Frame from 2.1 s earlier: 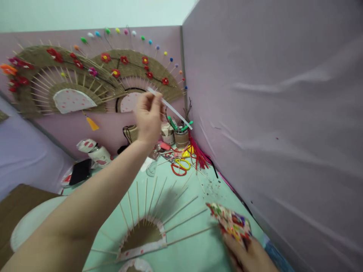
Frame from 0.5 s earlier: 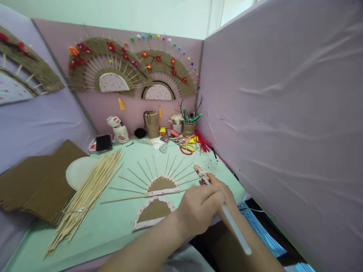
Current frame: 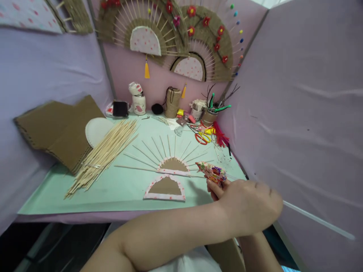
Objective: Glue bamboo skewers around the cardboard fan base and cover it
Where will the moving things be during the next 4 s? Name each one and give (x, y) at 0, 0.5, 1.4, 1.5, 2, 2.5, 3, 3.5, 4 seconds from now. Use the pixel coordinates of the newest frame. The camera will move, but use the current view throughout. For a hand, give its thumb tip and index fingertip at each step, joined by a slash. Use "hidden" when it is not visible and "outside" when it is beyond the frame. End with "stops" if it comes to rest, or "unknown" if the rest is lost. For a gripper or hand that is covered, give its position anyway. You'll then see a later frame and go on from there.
floral-patterned hot glue gun: (213, 173) (213, 174) (194, 170) (194, 170) (203, 178) (192, 176) (194, 176) (194, 178) (192, 181)
long translucent glue stick: (301, 212) (278, 199) (241, 181) (241, 181) (251, 195) (249, 197) stops
cardboard semicircle covered in pink-dotted fabric: (165, 188) (165, 188) (165, 188) (164, 190) (161, 174) (163, 177) (163, 176) (161, 174) (157, 172)
right hand: (206, 177)/(205, 180) (206, 181)/(208, 192) (189, 176)/(187, 186) (189, 176)/(188, 188) (196, 185)/(198, 202) (186, 181)/(191, 196) (187, 181)/(194, 200) (188, 183)/(194, 204) (186, 186)/(194, 206)

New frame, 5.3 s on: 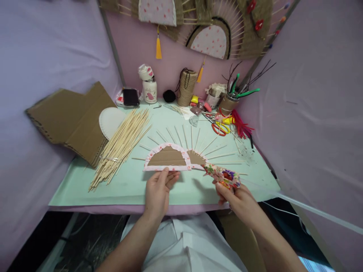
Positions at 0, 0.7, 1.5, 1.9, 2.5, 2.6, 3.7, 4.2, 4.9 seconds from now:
floral-patterned hot glue gun: (224, 177) (222, 163) (221, 170) (221, 171) (325, 163) (328, 164) (208, 200) (208, 198) (213, 197)
long translucent glue stick: (305, 207) (293, 200) (284, 197) (284, 198) outside outside (288, 206) (292, 204) (296, 195)
cardboard semicircle covered in pink-dotted fabric: (168, 158) (183, 164) (180, 175) (179, 181) (177, 177) (177, 177) hidden (185, 177) (184, 177)
left hand: (170, 166)/(171, 172) (185, 172)/(185, 178) unknown
right hand: (215, 183)/(219, 199) (206, 170)/(208, 165) (207, 181)/(205, 176) (206, 183)/(206, 180) (295, 174)/(293, 188) (295, 174)/(293, 188) (202, 213)/(227, 239) (203, 211)/(228, 233) (207, 215)/(227, 223)

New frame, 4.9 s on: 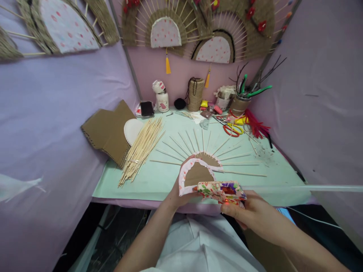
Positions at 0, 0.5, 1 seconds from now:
right hand: (217, 207)/(238, 217) (217, 203)/(245, 220) (221, 201)/(248, 222)

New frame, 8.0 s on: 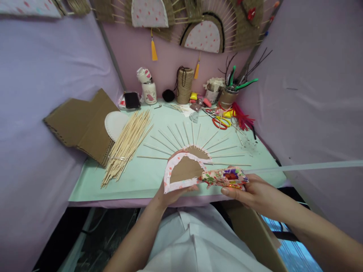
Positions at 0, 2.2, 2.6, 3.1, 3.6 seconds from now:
floral-patterned hot glue gun: (226, 178) (273, 154) (273, 152) (269, 148) (258, 145)
long translucent glue stick: (306, 166) (336, 167) (333, 165) (330, 168) (257, 178)
cardboard semicircle covered in pink-dotted fabric: (184, 172) (201, 153) (200, 153) (200, 153) (196, 155)
left hand: (199, 187)/(185, 151) (194, 158)/(199, 146) (195, 161)/(196, 147) (193, 160)/(196, 147) (188, 160)/(192, 148)
right hand: (220, 187)/(219, 196) (261, 158)/(278, 178) (261, 156)/(275, 173) (259, 152)/(263, 161) (259, 150)/(258, 146)

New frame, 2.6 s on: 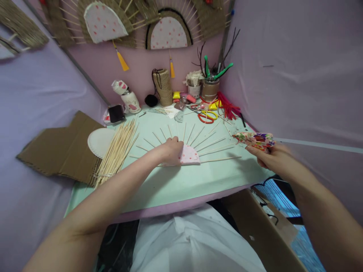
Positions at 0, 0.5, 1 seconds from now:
floral-patterned hot glue gun: (256, 141) (255, 137) (246, 134)
long translucent glue stick: (319, 146) (320, 147) (251, 169)
right hand: (245, 147)/(262, 164) (245, 142)/(252, 151) (247, 140)/(247, 134)

